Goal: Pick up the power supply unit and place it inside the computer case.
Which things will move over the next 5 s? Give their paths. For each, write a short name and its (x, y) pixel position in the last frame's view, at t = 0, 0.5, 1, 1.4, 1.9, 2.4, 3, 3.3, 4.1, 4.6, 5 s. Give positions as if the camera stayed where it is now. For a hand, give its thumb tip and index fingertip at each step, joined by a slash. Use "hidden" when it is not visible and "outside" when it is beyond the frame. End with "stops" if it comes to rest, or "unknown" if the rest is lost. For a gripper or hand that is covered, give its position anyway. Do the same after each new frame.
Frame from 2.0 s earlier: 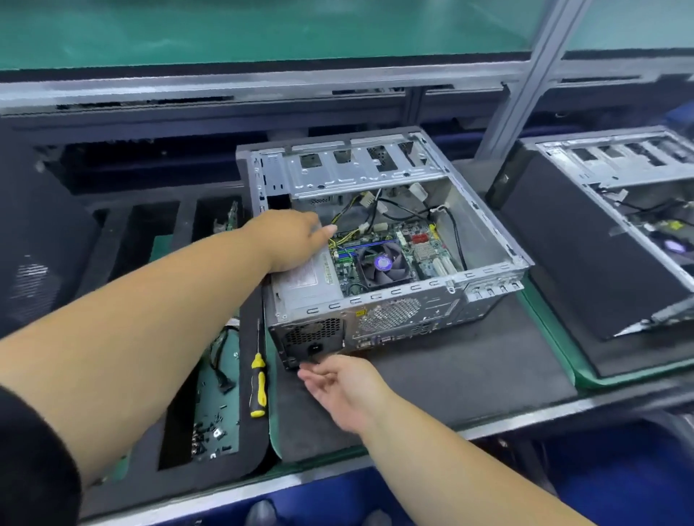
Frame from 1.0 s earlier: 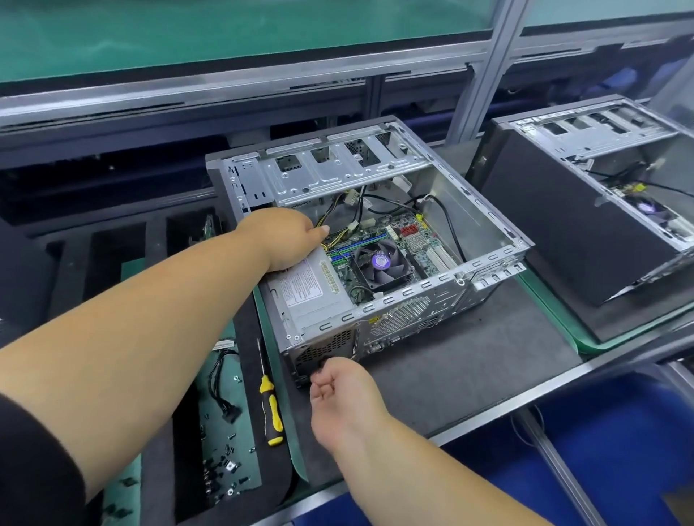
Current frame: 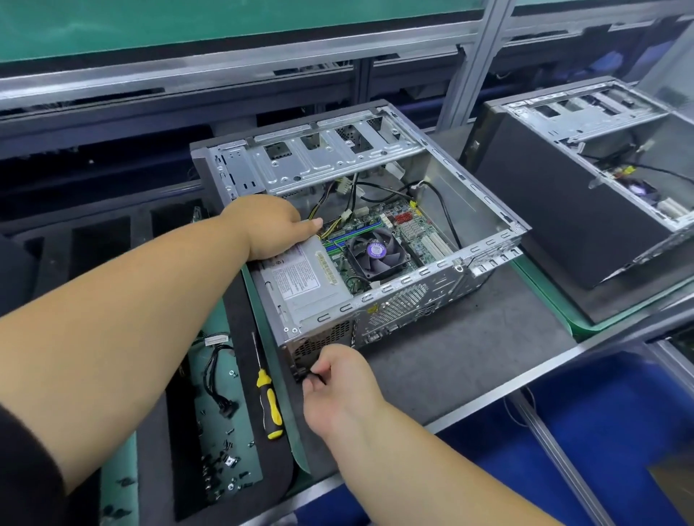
left hand: (320, 217)/(283, 240) (319, 216)/(284, 241) (267, 194)/(257, 181) (285, 250)/(244, 226) (292, 248)/(241, 229) (231, 290)/(261, 293) (258, 354)/(310, 322) (276, 301)/(304, 275) (321, 288)/(308, 336) (333, 299)/(308, 313) (316, 307)/(311, 306)
right hand: (309, 377)/(318, 368) (313, 363)/(313, 363) (345, 260)/(342, 262) (301, 277)/(296, 224) (304, 279)/(294, 232) (281, 239)/(285, 248) (281, 243)/(268, 260) (285, 243)/(270, 263) (289, 241)/(271, 262) (278, 249)/(286, 268) (267, 242)/(292, 261)

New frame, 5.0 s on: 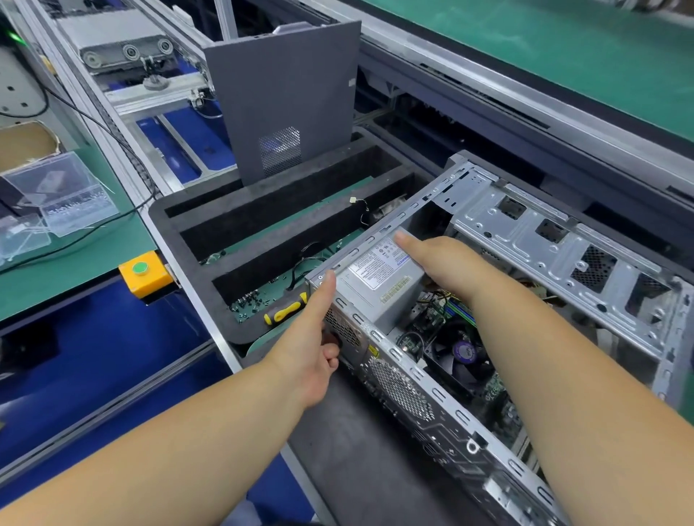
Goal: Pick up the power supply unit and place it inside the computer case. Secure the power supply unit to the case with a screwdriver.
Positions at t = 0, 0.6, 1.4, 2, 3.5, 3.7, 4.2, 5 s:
grey power supply unit: (381, 275) (380, 275) (378, 274) (366, 275) (370, 279) (373, 279) (373, 281) (371, 270)
left hand: (337, 274)/(356, 289) (339, 349)/(321, 289) (346, 353)/(319, 308) (347, 361)/(313, 306) (341, 370)/(323, 297) (340, 364)/(324, 301) (341, 363)/(326, 296) (159, 221)/(167, 240)
right hand: (395, 229)/(401, 267) (402, 249)/(401, 259) (406, 248)/(398, 262) (390, 249)/(387, 264) (392, 220)/(385, 247) (398, 245)/(388, 262) (393, 245)/(387, 264) (201, 189)/(217, 214)

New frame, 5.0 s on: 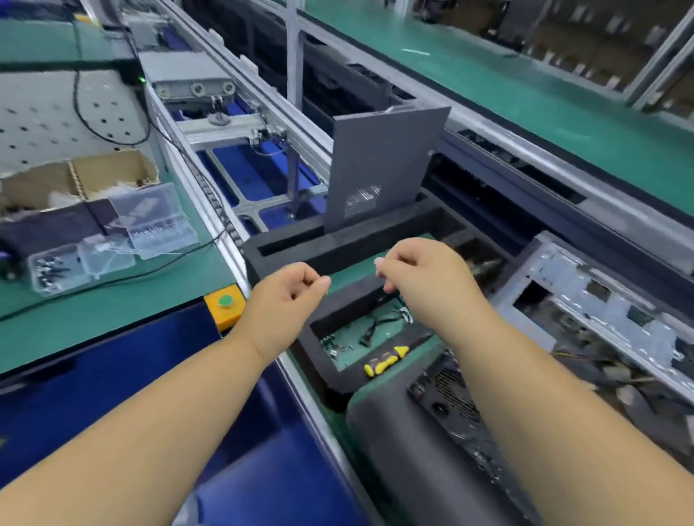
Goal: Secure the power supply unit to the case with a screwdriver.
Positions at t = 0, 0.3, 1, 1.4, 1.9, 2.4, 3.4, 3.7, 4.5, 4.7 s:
yellow and black screwdriver: (391, 358) (391, 358) hidden hidden (383, 309) (238, 209) (167, 202) (167, 204) (174, 183) (182, 183)
left hand: (326, 279)/(318, 294) (228, 241)/(237, 263) (195, 261)/(195, 259) (273, 287)/(276, 289) (274, 271)/(279, 273) (183, 235)/(182, 233) (157, 234)/(164, 221) (157, 230)/(164, 218) (160, 209)/(172, 207) (171, 209)/(177, 206)
right hand: (381, 258)/(387, 280) (312, 246)/(309, 261) (328, 286)/(319, 290) (379, 361)/(393, 347) (372, 307)/(378, 301) (236, 204)/(235, 207) (162, 204)/(163, 199) (163, 204)/(165, 200) (181, 181)/(175, 180) (191, 181)/(183, 179)

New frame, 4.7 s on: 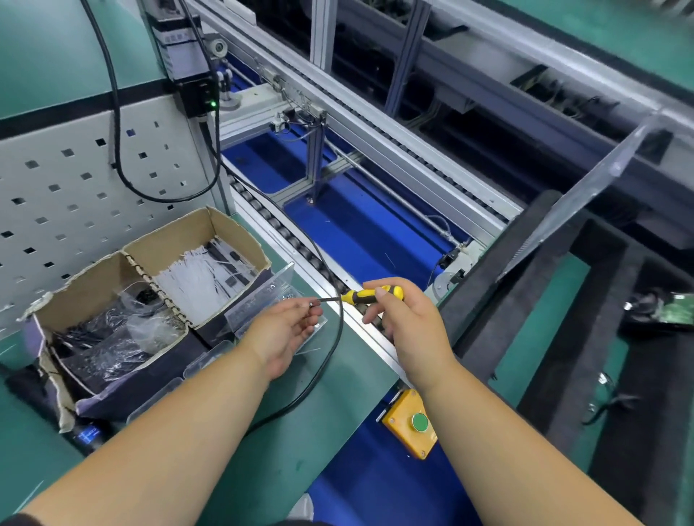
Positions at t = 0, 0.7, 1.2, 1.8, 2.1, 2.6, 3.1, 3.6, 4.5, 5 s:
yellow and black screwdriver: (364, 296) (588, 414) outside outside outside outside outside outside outside outside
small metal screw: (312, 303) (474, 366) outside outside outside outside outside outside outside outside
left hand: (307, 307)/(317, 303) (464, 362)/(478, 372) outside outside outside outside outside outside outside outside
right hand: (379, 292)/(364, 290) (626, 417)/(593, 408) outside outside outside outside outside outside outside outside

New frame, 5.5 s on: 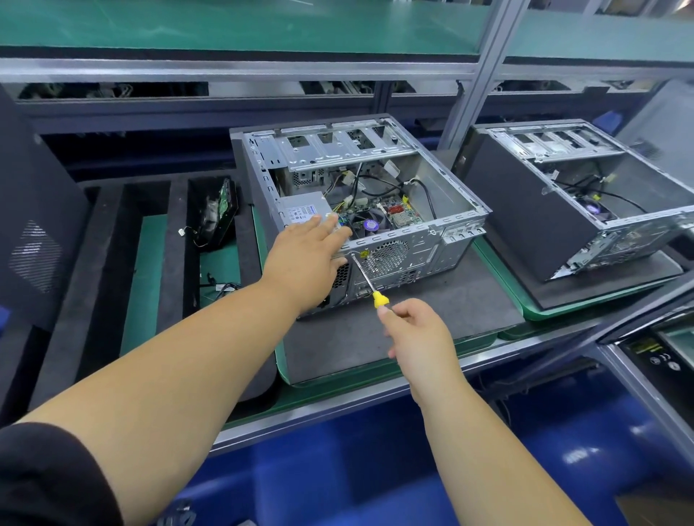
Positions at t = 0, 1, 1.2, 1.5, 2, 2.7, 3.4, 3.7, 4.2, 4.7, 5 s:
right hand: (382, 304)/(386, 320) (402, 295)/(373, 320) (376, 297)/(392, 319) (398, 295)/(381, 322) (382, 303)/(396, 319) (380, 296)/(371, 316) (384, 300)/(371, 314) (382, 297)/(389, 321) (384, 291)/(362, 311) (386, 290)/(378, 318) (375, 296)/(365, 316)

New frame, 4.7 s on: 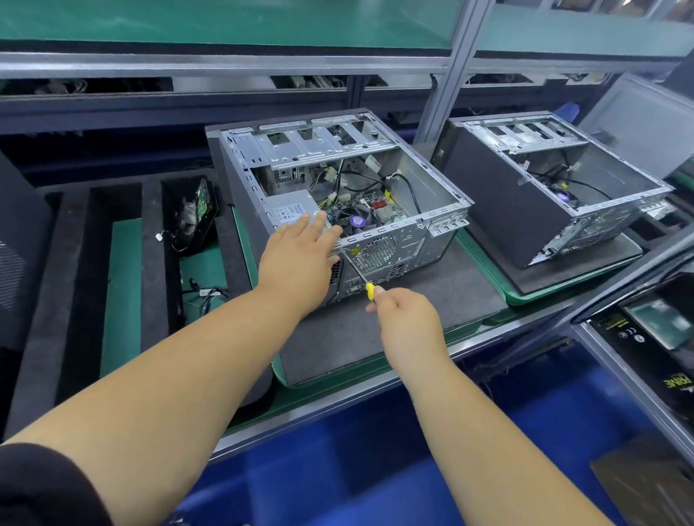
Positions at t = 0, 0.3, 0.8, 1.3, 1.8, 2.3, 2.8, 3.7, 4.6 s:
right hand: (381, 286)/(374, 314) (370, 293)/(362, 313) (372, 291)/(363, 315) (366, 300)/(379, 323) (377, 288)/(359, 305) (373, 288)/(378, 317) (362, 300)/(372, 313) (373, 297)/(379, 316) (376, 290)/(361, 311)

